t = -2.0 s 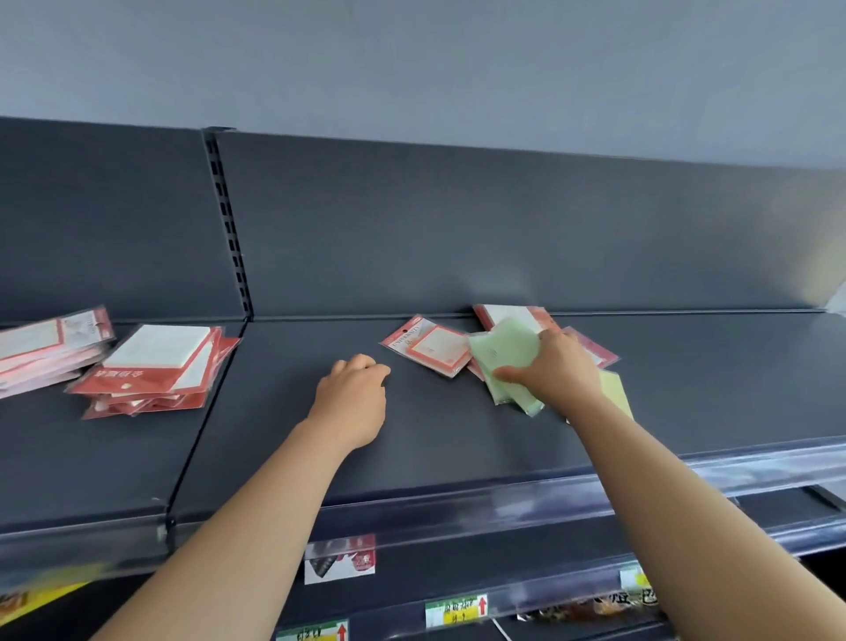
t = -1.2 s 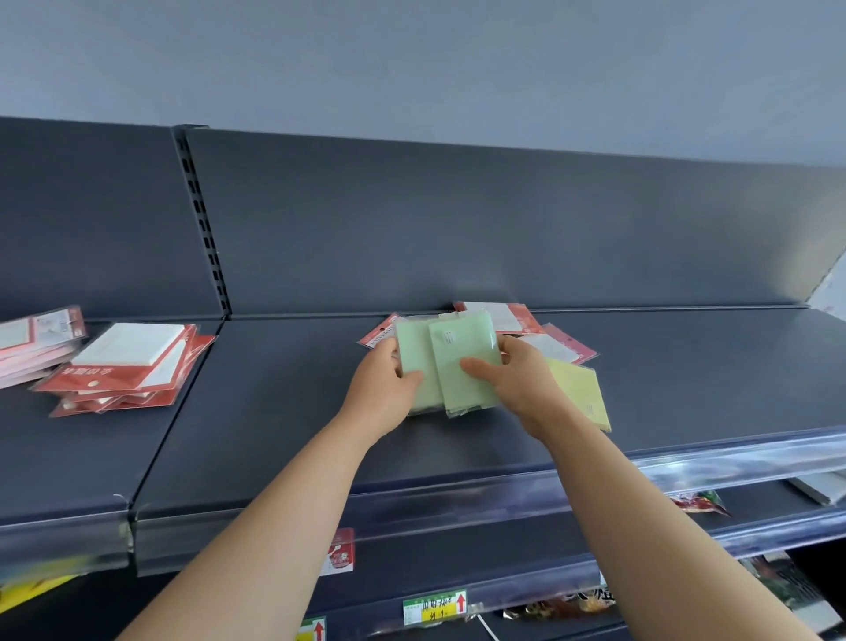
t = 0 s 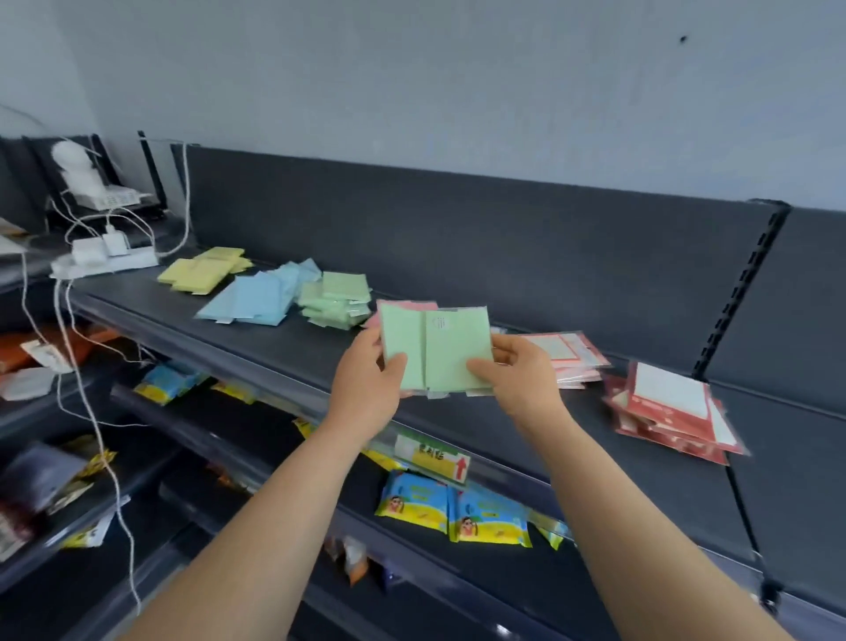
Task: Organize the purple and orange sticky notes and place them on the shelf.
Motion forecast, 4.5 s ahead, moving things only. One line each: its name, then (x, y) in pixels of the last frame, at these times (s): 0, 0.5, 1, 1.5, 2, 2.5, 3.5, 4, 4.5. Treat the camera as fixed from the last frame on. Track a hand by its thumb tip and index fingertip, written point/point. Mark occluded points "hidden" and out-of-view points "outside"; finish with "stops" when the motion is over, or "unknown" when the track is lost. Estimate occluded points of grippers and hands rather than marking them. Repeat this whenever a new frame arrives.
green sticky note packs: (435, 349) (318, 316) (339, 280) stops
left hand: (396, 351)/(396, 328) (271, 316)/(273, 300) (298, 269)/(301, 267) (308, 274)/(301, 287) (333, 275)/(343, 267) (488, 347)/(496, 339) outside outside outside
right hand: (475, 366)/(473, 342) (345, 321)/(349, 304) (357, 276)/(363, 279) (348, 281)/(355, 283) (377, 285)/(396, 274) (548, 378)/(559, 372) outside outside outside

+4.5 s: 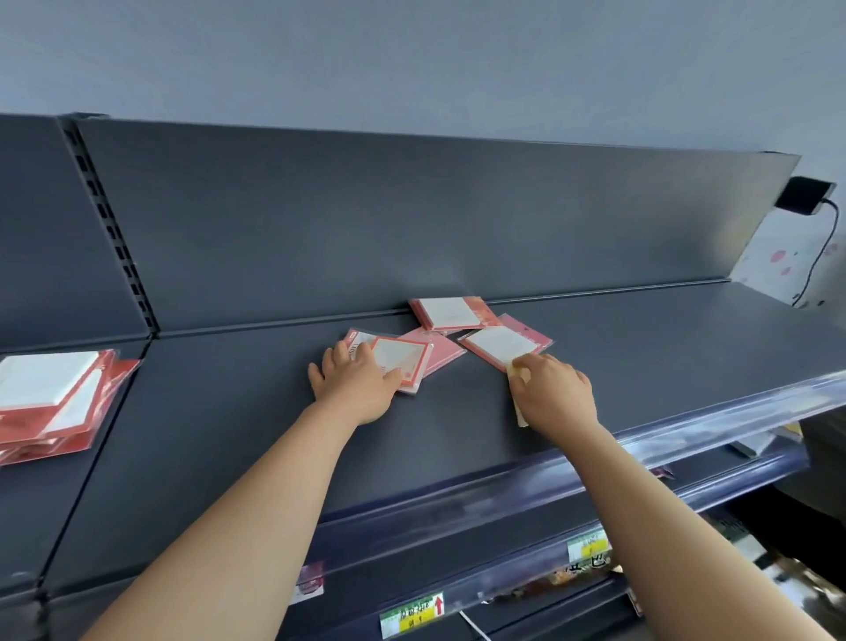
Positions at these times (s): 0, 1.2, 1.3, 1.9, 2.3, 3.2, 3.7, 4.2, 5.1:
orange-bordered sticky note pack: (391, 358) (397, 365) (392, 364) (351, 352) (305, 358) outside outside outside outside
red and white sticky note pack: (504, 342) (469, 386) (468, 388) (452, 400) (386, 362) (24, 374) (3, 379) (34, 383) (34, 383)
large yellow sticky note pack: (521, 397) (580, 395) stops
left hand: (395, 365)/(362, 342) (415, 381)/(345, 333) (408, 376)/(337, 339) (350, 358)/(309, 349) (294, 366)/(258, 358) outside outside outside outside
right hand: (527, 374)/(521, 379) (458, 410)/(469, 357) (458, 408)/(474, 359) (442, 414)/(482, 350) (381, 377)/(423, 334) (60, 376)/(85, 346) (49, 375)/(69, 366) outside outside

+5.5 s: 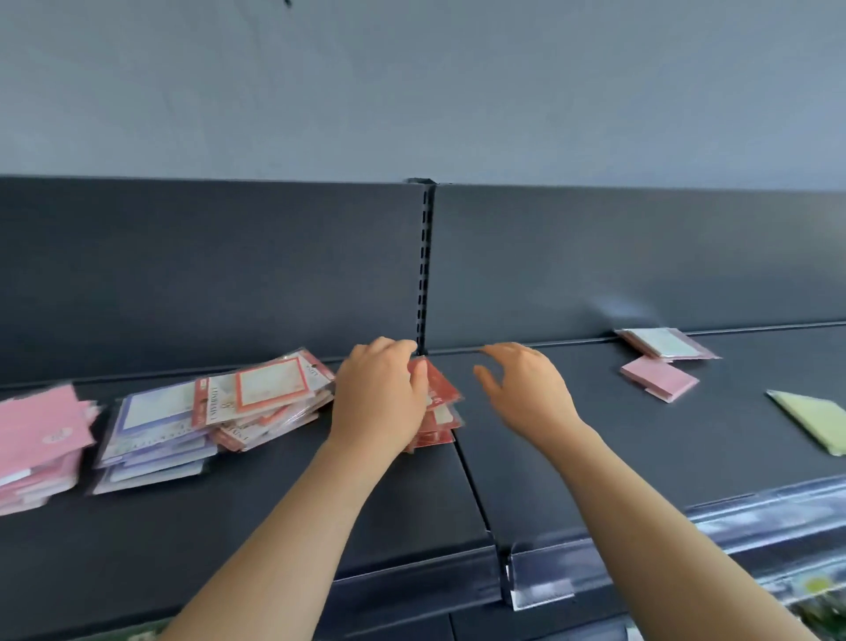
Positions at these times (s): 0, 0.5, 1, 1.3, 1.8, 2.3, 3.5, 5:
red and white sticky note pack: (668, 342) (668, 342) (668, 342) (674, 350) (677, 383) (692, 383) (624, 327) (394, 374)
red and white sticky note pack: hidden hidden hidden (782, 333) (782, 333) (758, 336) (615, 310) (363, 398)
pink sticky note pack: (658, 378) (651, 373) (643, 386) stops
left hand: (417, 352)/(413, 333) (596, 387)/(576, 385) (631, 377)/(595, 357) (637, 383)/(605, 364) (633, 383)/(588, 362) (663, 344)/(622, 324) (540, 327)/(525, 313) (526, 356)/(512, 338)
right hand: (482, 362)/(489, 355) (661, 390)/(667, 394) (702, 373)/(682, 363) (708, 388)/(672, 362) (701, 389)/(708, 372) (700, 394)/(707, 384) (648, 324)/(654, 323) (583, 370)/(581, 352)

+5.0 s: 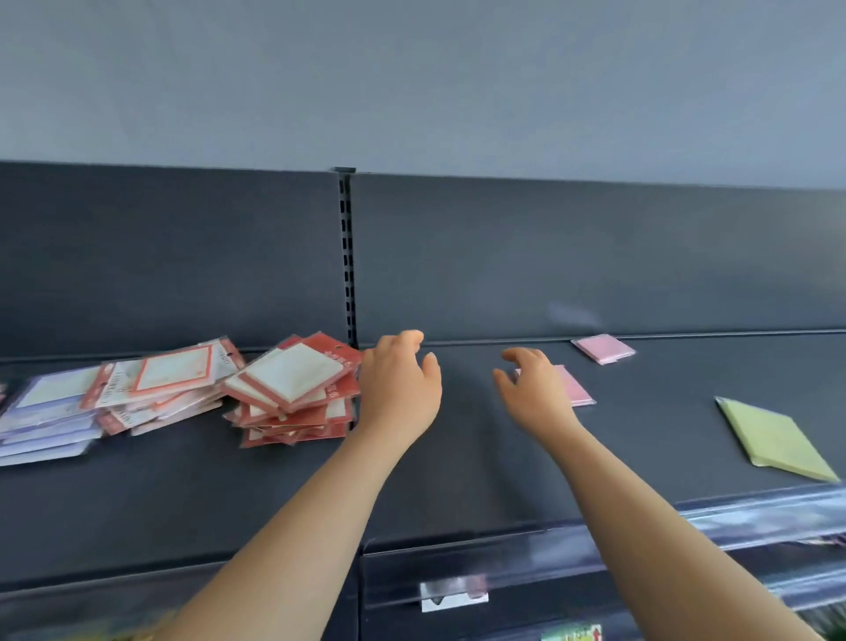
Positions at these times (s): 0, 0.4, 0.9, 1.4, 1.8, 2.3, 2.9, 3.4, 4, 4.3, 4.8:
pink sticky note pack: (571, 387) (555, 387) (546, 377) (585, 377) (686, 410) (644, 400) (519, 376) (323, 373) outside outside outside
small pink sticky note pack: (603, 348) (603, 348) (593, 348) (679, 368) (804, 431) (746, 414) (599, 377) (424, 358) (88, 420) (24, 412) (31, 336)
large yellow sticky note pack: (775, 439) (775, 439) (775, 439) (775, 439) (775, 439) (733, 425) (581, 388) (394, 376) (20, 455) outside outside
left hand: (425, 351)/(419, 332) (552, 379)/(516, 366) (563, 386)/(525, 358) (598, 376)/(571, 360) (699, 410)/(674, 399) (651, 402)/(636, 386) (561, 390)/(530, 368) (375, 382)/(322, 361) outside outside outside
right hand: (499, 369)/(505, 351) (607, 378)/(609, 368) (591, 358)/(610, 341) (699, 380)/(692, 337) (817, 442)/(839, 440) (757, 420)/(761, 411) (603, 386)/(602, 376) (429, 365)/(429, 353) (72, 435)/(93, 413) (14, 420)/(29, 404) (29, 339)/(40, 327)

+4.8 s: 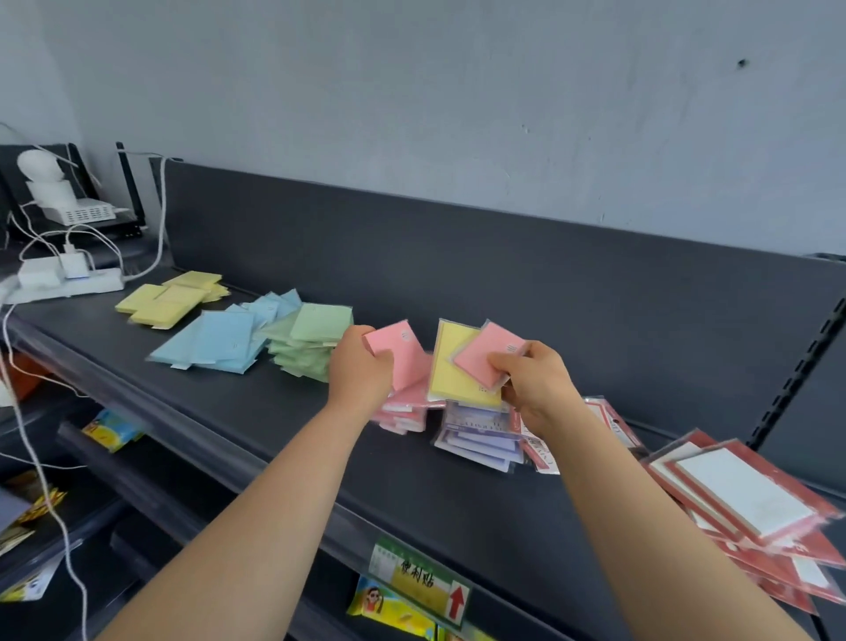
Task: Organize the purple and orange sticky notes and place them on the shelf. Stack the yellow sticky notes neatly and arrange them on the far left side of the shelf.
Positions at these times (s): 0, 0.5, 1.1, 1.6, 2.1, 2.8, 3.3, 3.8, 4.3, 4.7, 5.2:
pink sticky note pack: (398, 354) (412, 389) (412, 389) hidden hidden hidden hidden hidden hidden hidden hidden
small pink sticky note pack: (489, 354) (451, 345) (413, 356) stops
large yellow sticky note pack: (461, 365) (410, 349) (293, 326) (238, 311) (157, 288) (142, 291) (136, 298) (136, 298) (153, 299) (125, 275) (139, 281)
blue sticky note packs: (222, 336) (222, 336) (222, 336) (222, 336) (222, 336) (222, 336) (204, 323) (171, 313) (124, 291) stops
left hand: (377, 354)/(378, 336) (385, 330)/(380, 363) (272, 314)/(277, 317) (211, 295)/(221, 297) (137, 295)/(137, 282) (141, 294)/(146, 275) (197, 343)/(207, 324) (191, 324)/(209, 309) (148, 311)/(152, 295) (126, 290)/(120, 268) (130, 288)/(128, 274)
right hand: (492, 358)/(497, 349) (449, 346)/(454, 338) (407, 352)/(438, 329) (270, 294)/(296, 280) (180, 295)/(208, 281) (179, 296)/(201, 284) (194, 349)/(234, 317) (187, 332)/(226, 312) (158, 298)/(188, 289) (177, 311)/(201, 296) (192, 302)/(217, 297)

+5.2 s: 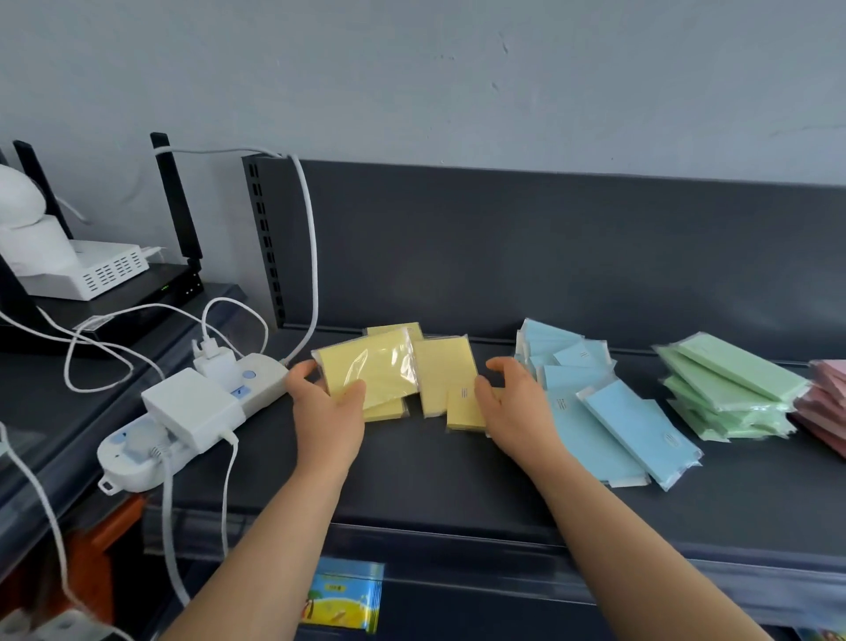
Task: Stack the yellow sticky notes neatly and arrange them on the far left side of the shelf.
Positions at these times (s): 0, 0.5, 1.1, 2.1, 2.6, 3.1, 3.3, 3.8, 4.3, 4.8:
large yellow sticky note pack: (369, 369) (374, 371) (383, 382) (366, 367) (372, 373) (391, 376) (374, 374) (384, 376) (427, 375) (448, 392)
yellow sticky note pack: (444, 369) (464, 342) (406, 381) (370, 368) (377, 373) hidden hidden hidden hidden hidden
yellow sticky note pack: (395, 330) (395, 330) (395, 330) (448, 358) (494, 349) (437, 384) (392, 377) (399, 383) hidden hidden
yellow sticky note pack: hidden hidden hidden hidden (476, 380) (476, 380) (476, 380) (480, 329) (454, 400) (464, 409)
small yellow sticky note pack: (465, 408) (509, 448) stops
left hand: (355, 384)/(324, 361) (352, 378)/(345, 358) (385, 380)/(370, 363) (344, 367)/(340, 359) (348, 365)/(343, 361) (410, 365)/(388, 357) (363, 365)/(341, 350) (370, 368)/(349, 349) (414, 368)/(415, 355) (420, 358)/(424, 345)
right hand: (480, 379)/(489, 360) (476, 348)/(482, 341) (420, 357)/(418, 335) (469, 365)/(448, 330) (529, 330)/(517, 325) (457, 367)/(460, 350) (494, 355)/(495, 335) (511, 333)/(500, 317) (458, 406)/(474, 340) (471, 403)/(481, 322)

